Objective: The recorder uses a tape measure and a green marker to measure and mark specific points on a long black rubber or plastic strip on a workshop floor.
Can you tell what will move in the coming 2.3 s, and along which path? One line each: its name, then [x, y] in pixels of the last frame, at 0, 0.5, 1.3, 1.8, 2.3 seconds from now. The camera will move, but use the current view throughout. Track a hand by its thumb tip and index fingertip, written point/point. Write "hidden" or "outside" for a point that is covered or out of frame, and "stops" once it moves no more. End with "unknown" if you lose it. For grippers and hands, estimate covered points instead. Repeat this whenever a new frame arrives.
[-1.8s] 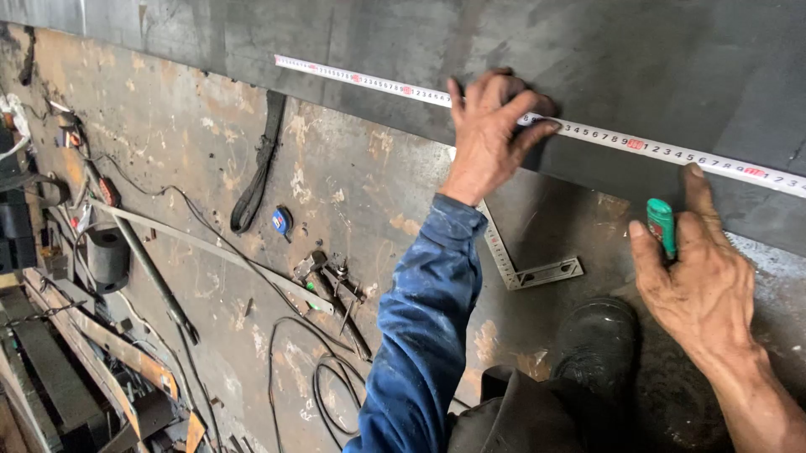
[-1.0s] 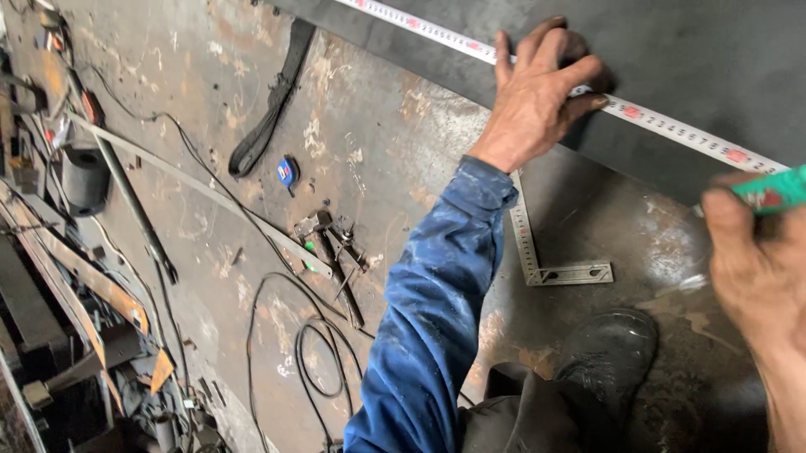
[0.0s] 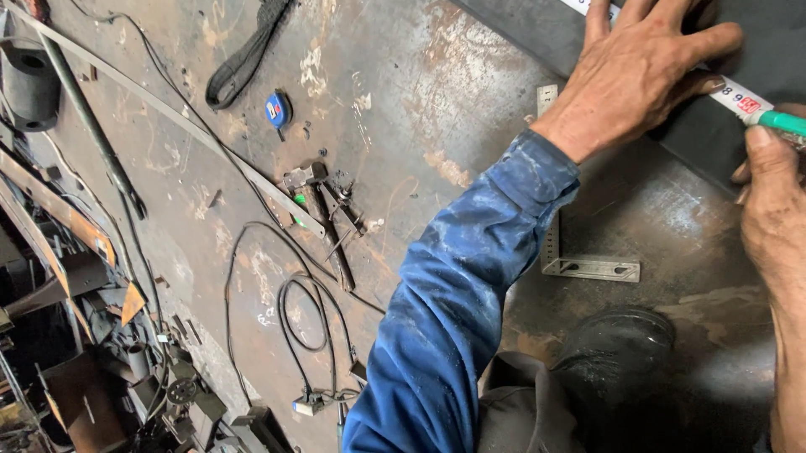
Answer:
white measuring tape strip: [730, 94] [738, 91] [734, 90] [736, 91] [774, 107]
left hand: [713, 83]/[733, 37] [723, 77]/[747, 33] [720, 76]/[740, 32] [718, 78]/[742, 32] [736, 83]/[762, 37]
right hand: [760, 131]/[757, 121] [769, 130]/[752, 146] [764, 127]/[754, 124] [765, 131]/[754, 127] [804, 128]/[795, 142]

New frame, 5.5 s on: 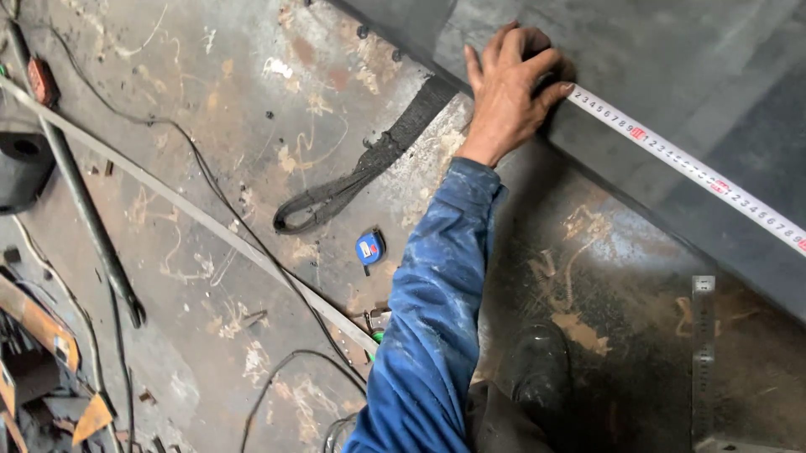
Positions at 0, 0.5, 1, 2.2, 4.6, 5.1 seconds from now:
white measuring tape strip: [690, 167] [674, 159] [635, 140] [592, 91] hidden [628, 169]
green marker: hidden hidden [718, 159] [640, 102] hidden hidden
left hand: [569, 92]/[564, 70] [570, 92]/[566, 71] [571, 93]/[570, 77] [585, 86]/[587, 57] unknown

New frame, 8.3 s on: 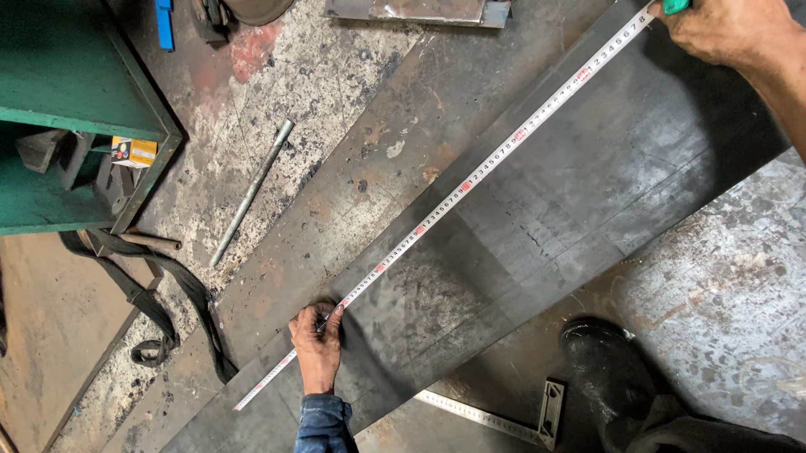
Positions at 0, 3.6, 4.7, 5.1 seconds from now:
white measuring tape strip: [447, 204] [375, 301] [378, 312] [382, 308]
green marker: [675, 5] [477, 242] [472, 282] [474, 278]
left hand: [341, 311]/[331, 309] [340, 325]/[333, 319] [349, 331]/[344, 326] [352, 328]/[348, 323]
right hand: [655, 11]/[670, 7] [471, 254]/[477, 243] [458, 290]/[468, 278] [460, 285]/[471, 279]

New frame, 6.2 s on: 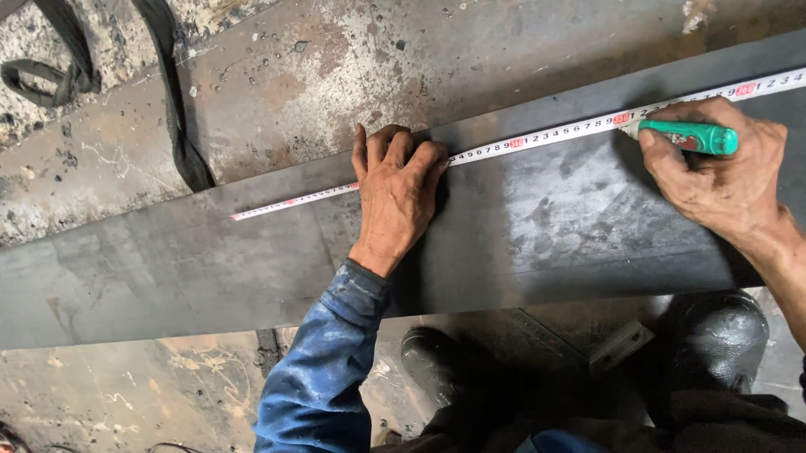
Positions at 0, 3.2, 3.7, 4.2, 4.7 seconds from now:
white measuring tape strip: [529, 140] [398, 145] [375, 158] [347, 166] [310, 177]
green marker: [683, 135] hidden hidden hidden [354, 146]
left hand: [445, 164]/[441, 150] [320, 164]/[301, 152] [316, 168]/[305, 164] [311, 172]/[298, 167] [304, 177]/[293, 168]

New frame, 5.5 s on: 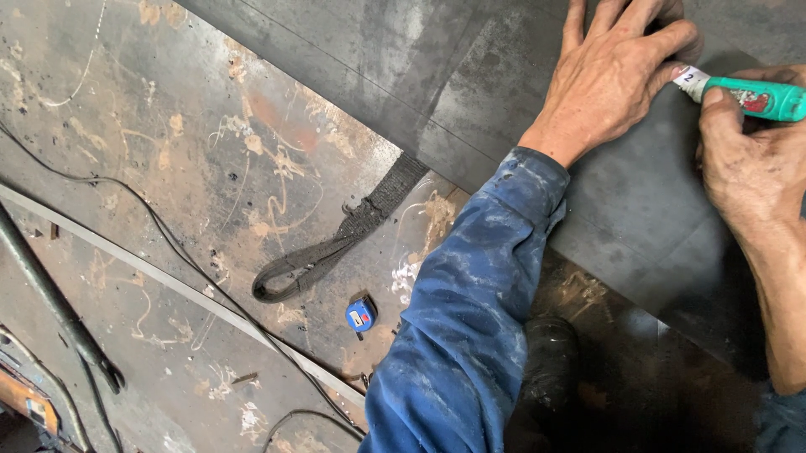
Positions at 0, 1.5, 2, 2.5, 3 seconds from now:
white measuring tape strip: [689, 79] [711, 70] [716, 73] [714, 77] [717, 81]
green marker: [749, 98] [743, 106] [753, 110] [750, 116] [756, 119]
left hand: [684, 70]/[687, 44] [695, 53]/[692, 32] [700, 61]/[697, 42] [703, 65]/[700, 44] [704, 67]/[702, 44]
right hand: [711, 99]/[732, 98] [722, 115]/[736, 113] [723, 109]/[738, 111] [720, 114]/[736, 120] [722, 111]/[744, 117]

